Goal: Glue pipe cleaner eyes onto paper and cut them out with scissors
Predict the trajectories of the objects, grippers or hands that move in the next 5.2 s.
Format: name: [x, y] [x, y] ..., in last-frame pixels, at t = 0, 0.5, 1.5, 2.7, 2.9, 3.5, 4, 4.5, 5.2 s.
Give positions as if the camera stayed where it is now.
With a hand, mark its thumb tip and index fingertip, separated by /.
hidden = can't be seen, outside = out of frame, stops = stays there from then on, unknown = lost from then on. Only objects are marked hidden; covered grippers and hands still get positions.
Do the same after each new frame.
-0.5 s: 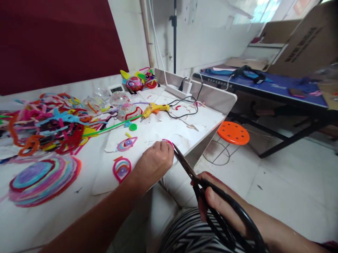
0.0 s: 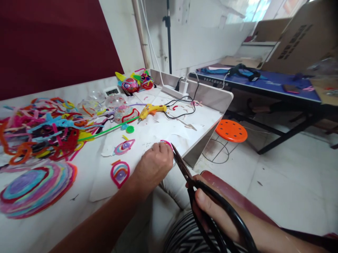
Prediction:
black-handled scissors: [192, 185] [190, 184] [188, 183] [187, 183] [188, 183] [187, 180] [189, 176] [195, 177] [205, 169]
left hand: [163, 153]/[165, 148] [163, 154]/[166, 147] [163, 153]/[165, 146] [163, 152]/[166, 146] [163, 152]/[166, 146] [162, 153]/[166, 146] [163, 152]/[166, 145] [163, 153]/[167, 146] [160, 166]/[167, 157]
right hand: [192, 190]/[194, 204] [194, 175]/[190, 201] [190, 174]/[181, 197] [190, 177]/[185, 198] [190, 178]/[185, 198] [187, 180]/[182, 196] [189, 171]/[190, 194] [195, 171]/[196, 192] [210, 168]/[202, 180]

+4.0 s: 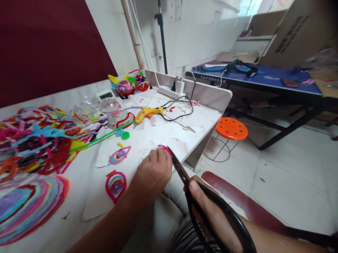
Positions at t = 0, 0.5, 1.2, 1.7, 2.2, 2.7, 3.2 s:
black-handled scissors: [190, 186] [196, 187] [207, 176] [216, 173] [216, 175] [213, 173] [211, 171]
white paper sheet with pipe cleaner eye: [141, 156] [142, 157] [144, 161] [155, 157] [149, 168] [144, 183] [143, 183]
left hand: [161, 159]/[164, 151] [162, 160]/[166, 152] [159, 176]/[165, 164] [155, 181]/[163, 166] [148, 178]/[138, 159] [140, 207]/[148, 196] [153, 237]/[151, 229]
right hand: [190, 181]/[192, 205] [196, 181]/[198, 203] [212, 176]/[204, 188] [234, 164]/[209, 182] [235, 165]/[210, 187] unknown

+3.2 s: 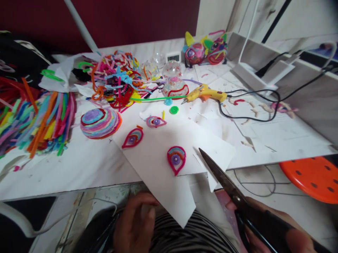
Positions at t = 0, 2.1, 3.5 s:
black-handled scissors: [242, 204] [240, 230] hidden
white paper sheet with pipe cleaner eye: [165, 158] [167, 166] [155, 163]
left hand: [152, 205]/[153, 199] [182, 200]/[178, 193] [177, 211]/[170, 199]
right hand: [299, 234]/[225, 206] outside/[228, 244] unknown

